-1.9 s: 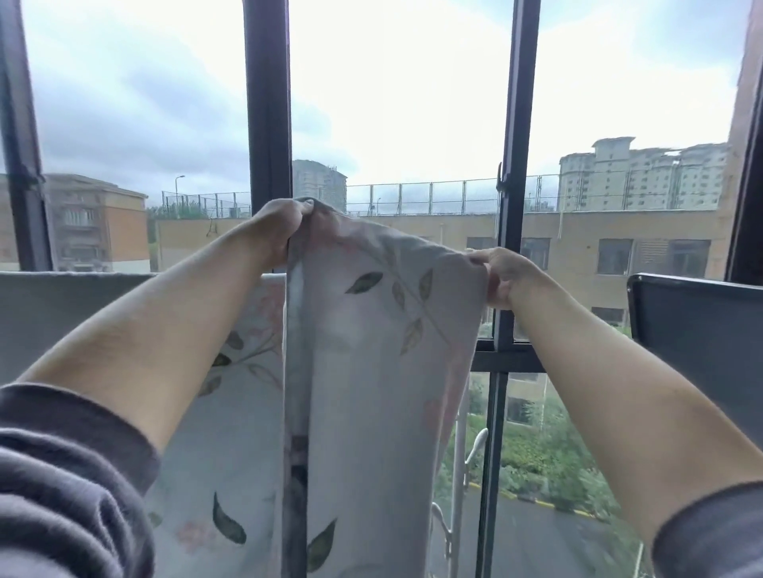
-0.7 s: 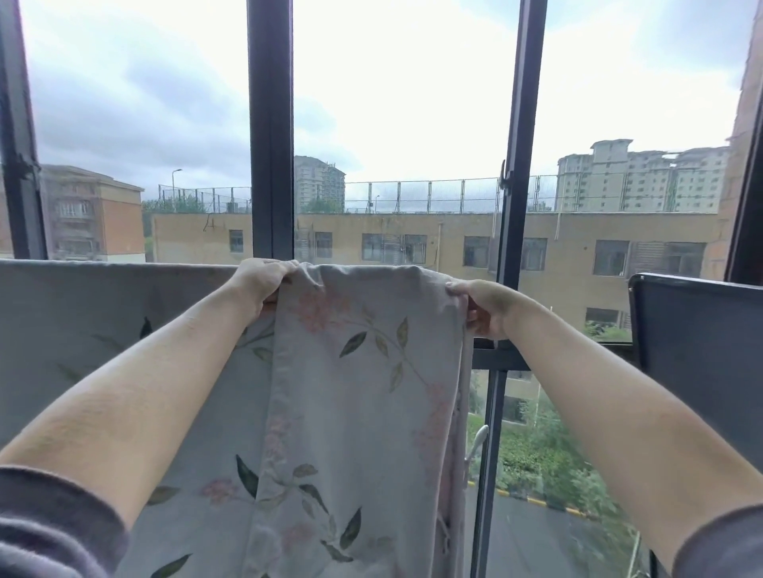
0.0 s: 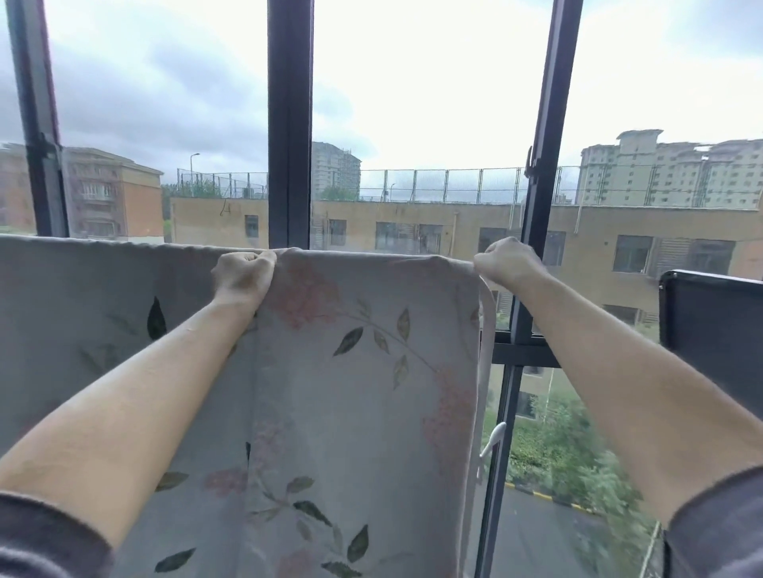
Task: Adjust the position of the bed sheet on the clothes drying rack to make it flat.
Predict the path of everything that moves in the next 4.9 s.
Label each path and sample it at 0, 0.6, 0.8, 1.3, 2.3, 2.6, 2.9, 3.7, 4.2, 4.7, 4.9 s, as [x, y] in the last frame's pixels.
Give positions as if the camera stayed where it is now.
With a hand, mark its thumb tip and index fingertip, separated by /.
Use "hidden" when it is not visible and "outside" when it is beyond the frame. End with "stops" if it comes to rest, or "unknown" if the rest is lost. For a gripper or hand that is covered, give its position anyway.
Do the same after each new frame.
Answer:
floral bed sheet: [286, 411] [281, 419] [253, 413] [134, 395] outside outside outside outside outside outside outside
left hand: [269, 254]/[275, 274] [286, 272]/[267, 252] [249, 268]/[235, 251] [61, 265]/[73, 246] outside outside outside outside outside outside outside
right hand: [483, 263]/[480, 273] [422, 288]/[445, 266] [386, 292]/[404, 257] [197, 255]/[230, 256] outside outside outside outside outside outside outside

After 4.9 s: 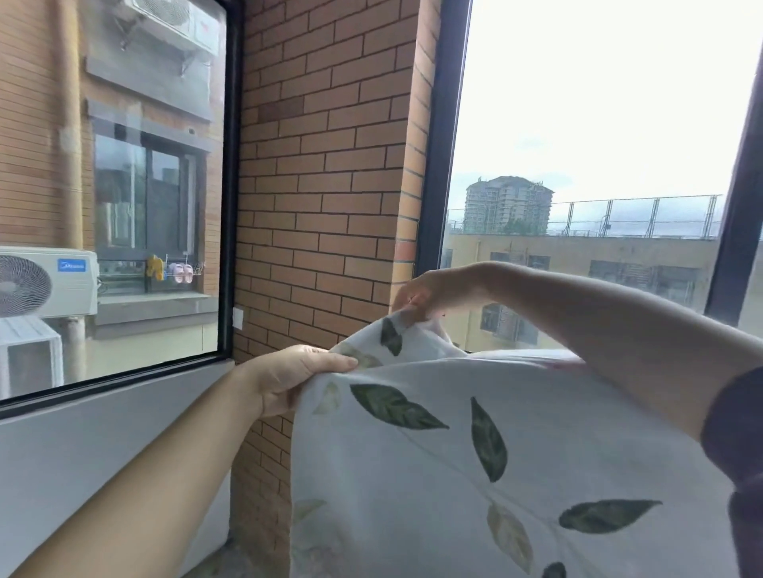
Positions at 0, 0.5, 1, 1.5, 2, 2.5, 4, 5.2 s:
floral bed sheet: [513, 471] [746, 538] hidden hidden hidden hidden hidden outside
left hand: [364, 375]/[362, 382] [615, 382]/[606, 362] outside outside outside outside/[727, 384] outside [655, 318]/[648, 327]
right hand: [402, 324]/[398, 324] [606, 254]/[602, 272] outside outside outside outside outside outside

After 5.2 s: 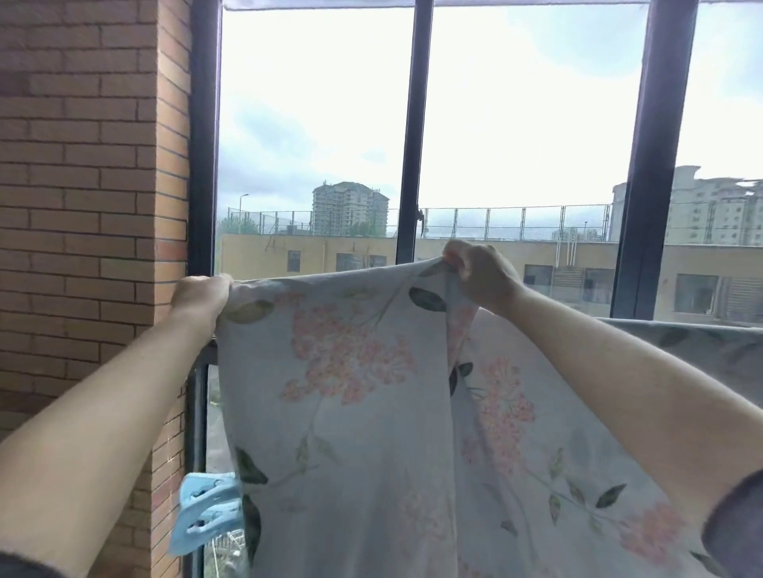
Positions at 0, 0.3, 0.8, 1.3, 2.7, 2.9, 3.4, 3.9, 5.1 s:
floral bed sheet: [501, 435] [533, 454] [548, 498] [601, 483] [558, 467] [534, 460] [530, 461] [644, 469] outside
left hand: [230, 283]/[235, 290] [275, 280]/[267, 283] [399, 312]/[382, 311] [396, 311]/[380, 313] [304, 298]/[283, 298] [263, 301]/[246, 333] [268, 278]/[254, 289] [561, 314]/[523, 319] outside
right hand: [455, 255]/[451, 268] [488, 281]/[494, 285] [485, 351]/[485, 361] [491, 440]/[488, 446] [494, 310]/[493, 317] [501, 305]/[502, 314] [486, 300]/[481, 302] [635, 315]/[641, 332] outside

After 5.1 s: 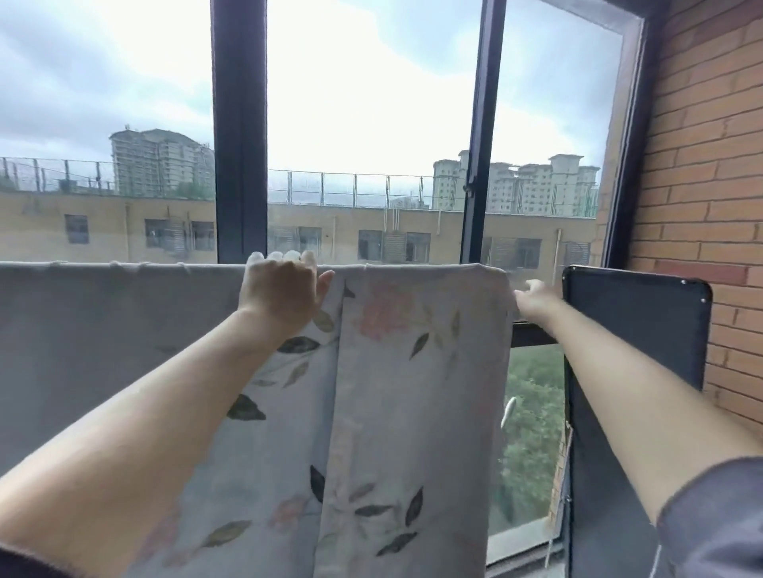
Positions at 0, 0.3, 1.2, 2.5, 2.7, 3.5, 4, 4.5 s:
floral bed sheet: [286, 417] [347, 413] [386, 405] [301, 455] [238, 486] outside outside hidden
left hand: [328, 269]/[297, 269] [377, 264]/[353, 270] [426, 259]/[402, 266] [291, 290]/[279, 257] [144, 310]/[137, 258] unknown
right hand: [510, 291]/[526, 285] [506, 278]/[498, 280] [529, 262]/[529, 269] [421, 279]/[419, 268] [325, 282]/[330, 271] outside unknown

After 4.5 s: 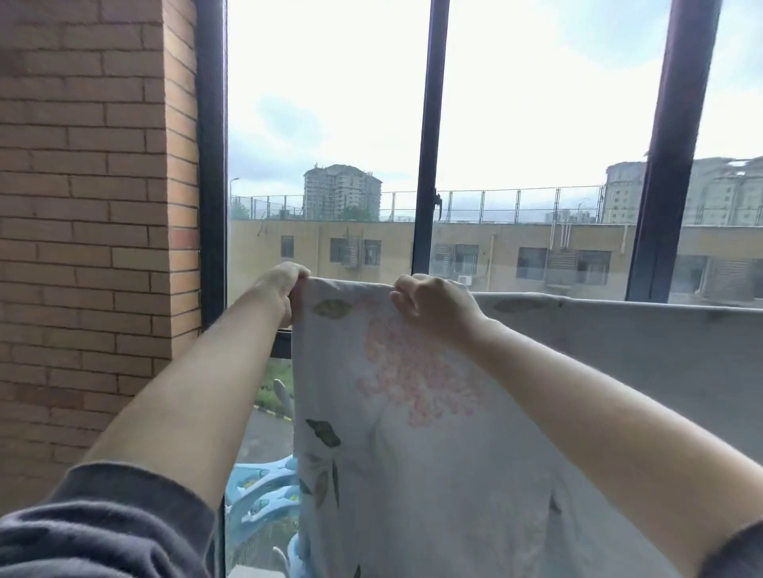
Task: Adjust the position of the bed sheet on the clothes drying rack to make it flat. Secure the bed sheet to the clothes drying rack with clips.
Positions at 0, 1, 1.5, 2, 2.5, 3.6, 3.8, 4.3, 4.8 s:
floral bed sheet: [501, 447] [507, 442] [465, 474] [576, 469] stops
large blue plastic clip: [262, 497] [262, 497] [258, 494] [239, 481] [214, 469] [410, 311] [589, 338] outside outside
left hand: [314, 282]/[311, 281] [283, 496]/[260, 444] [257, 517]/[243, 474] [234, 500]/[236, 459] [199, 482]/[210, 445] [409, 338]/[404, 325] [570, 359]/[563, 349] outside outside
right hand: [394, 289]/[404, 292] [343, 372]/[345, 338] [296, 462]/[286, 429] [268, 513]/[268, 459] [238, 462]/[238, 443] [411, 292]/[421, 265] [610, 310]/[567, 270] outside outside

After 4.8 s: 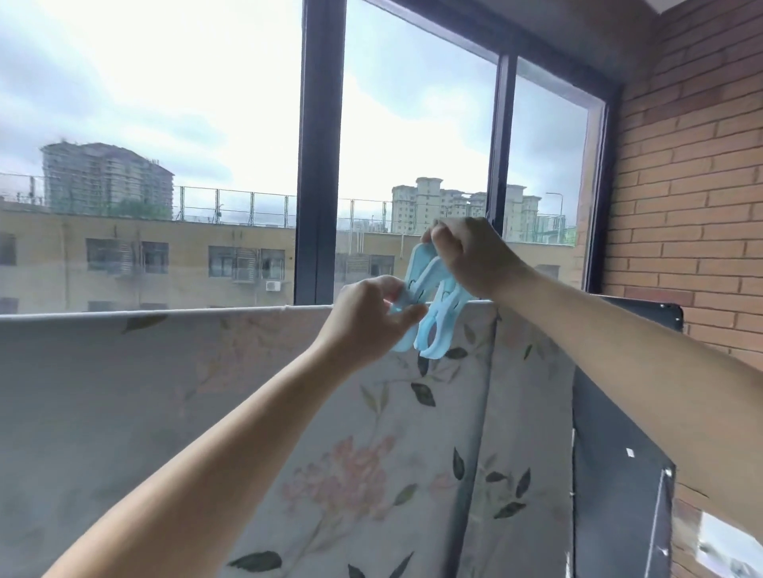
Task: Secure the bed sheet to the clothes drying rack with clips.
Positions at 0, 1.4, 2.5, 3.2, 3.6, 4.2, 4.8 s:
floral bed sheet: [334, 453] [434, 395] [406, 428] [119, 513] [119, 513] [119, 513] outside
large blue plastic clip: [432, 298] [521, 289] [530, 286] hidden hidden hidden hidden
left hand: [425, 304]/[415, 301] [458, 289]/[433, 310] [400, 322]/[390, 300] outside unknown
right hand: [432, 220]/[434, 252] [501, 235]/[511, 261] [443, 322]/[430, 305] outside unknown

